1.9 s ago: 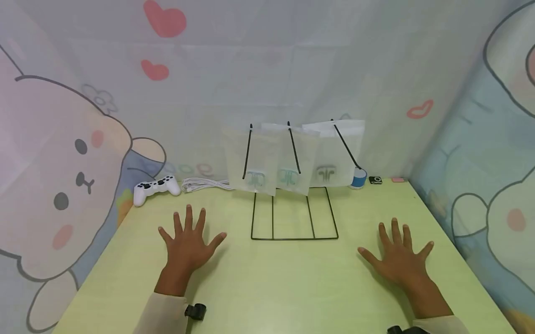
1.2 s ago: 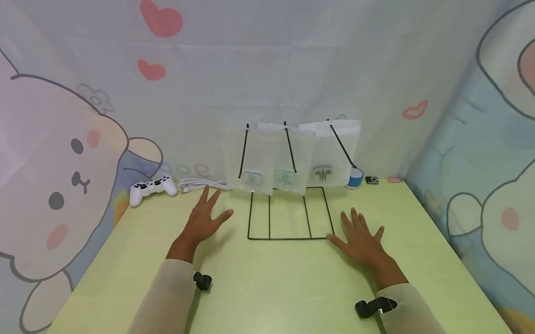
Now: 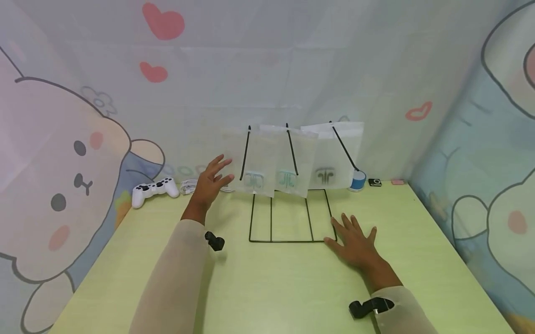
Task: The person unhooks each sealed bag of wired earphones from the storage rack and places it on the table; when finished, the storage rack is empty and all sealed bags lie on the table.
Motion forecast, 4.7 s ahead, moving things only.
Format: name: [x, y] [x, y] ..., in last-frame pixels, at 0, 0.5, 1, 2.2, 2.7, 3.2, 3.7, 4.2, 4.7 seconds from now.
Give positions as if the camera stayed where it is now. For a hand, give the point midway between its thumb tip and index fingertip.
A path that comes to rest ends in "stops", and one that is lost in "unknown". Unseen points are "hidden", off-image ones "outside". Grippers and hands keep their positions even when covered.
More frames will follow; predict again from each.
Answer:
sealed bag of light blue earphones: [251, 163] [250, 163] [249, 167] [234, 172] [227, 178] [223, 184] [221, 192] [223, 200] [224, 208]
left hand: [234, 168] [237, 164] [240, 166] [229, 166] [224, 170] [221, 176] [218, 183] [217, 191] [214, 201]

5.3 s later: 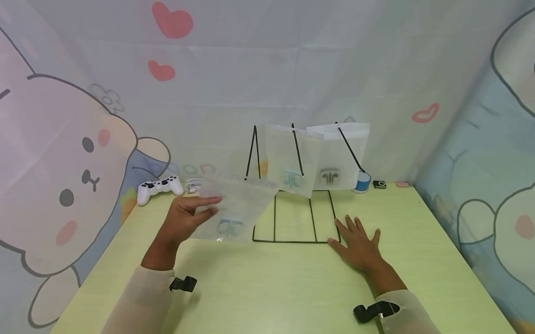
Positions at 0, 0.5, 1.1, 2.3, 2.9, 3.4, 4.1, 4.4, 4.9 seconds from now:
sealed bag of light blue earphones: [232, 210] [229, 214] hidden [221, 206] [224, 207] [225, 211] [226, 216] stops

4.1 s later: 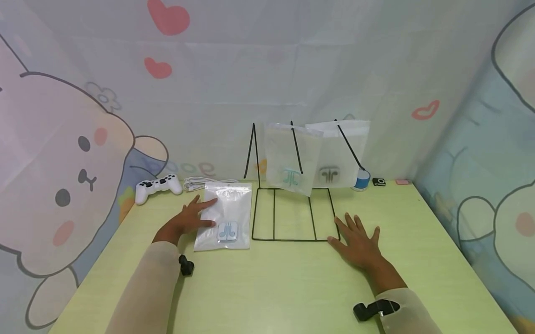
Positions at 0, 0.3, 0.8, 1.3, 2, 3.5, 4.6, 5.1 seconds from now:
left hand: [217, 209] [217, 210] [217, 210] [226, 202] [250, 186] [271, 168] [281, 173] [284, 172]

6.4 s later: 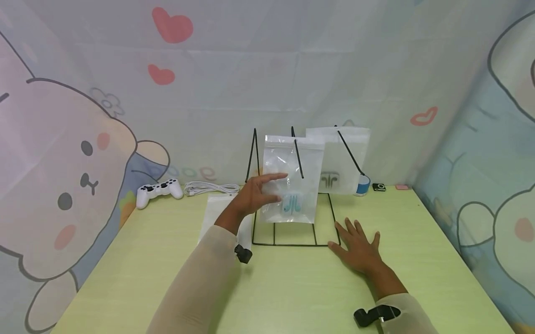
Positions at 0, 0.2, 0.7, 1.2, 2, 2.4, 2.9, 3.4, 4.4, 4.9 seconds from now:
sealed bag of teal earphones: [292, 179] [291, 182] [292, 188] [291, 192] [291, 194] [292, 197] [294, 200] [292, 203] [278, 206] [270, 208]
left hand: [281, 186] [281, 188] [280, 195] [280, 198] [278, 202] [279, 204] [279, 207] [278, 210] [267, 206] [260, 207]

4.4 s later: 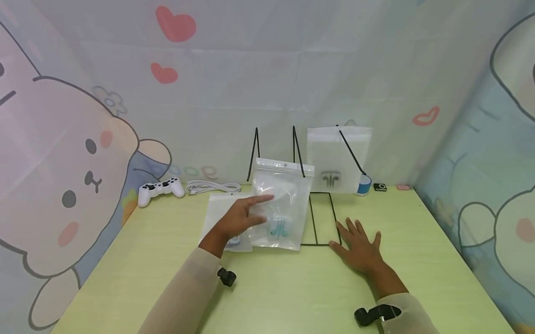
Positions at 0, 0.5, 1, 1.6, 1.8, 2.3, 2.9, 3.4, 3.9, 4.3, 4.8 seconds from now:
sealed bag of teal earphones: [279, 205] [271, 207] [264, 207] [250, 208] [244, 208] [233, 208] [212, 209] [197, 211] [183, 215] [177, 219] [177, 223]
left hand: [268, 206] [261, 206] [255, 205] [241, 205] [237, 205] [227, 205] [207, 205] [193, 207] [180, 211] [177, 214] [179, 217]

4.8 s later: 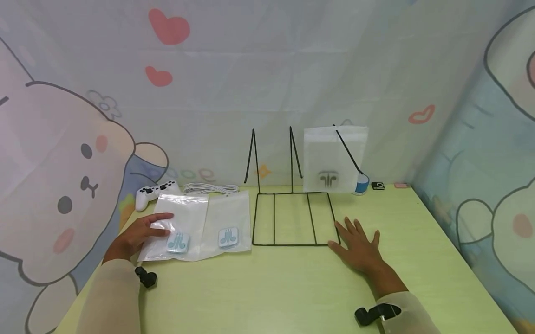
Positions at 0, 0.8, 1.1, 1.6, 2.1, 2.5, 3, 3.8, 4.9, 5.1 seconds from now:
left hand: [177, 220] [173, 219] [174, 220] [188, 211] [213, 210] [240, 215] [262, 220] [277, 224] [279, 227] [280, 228]

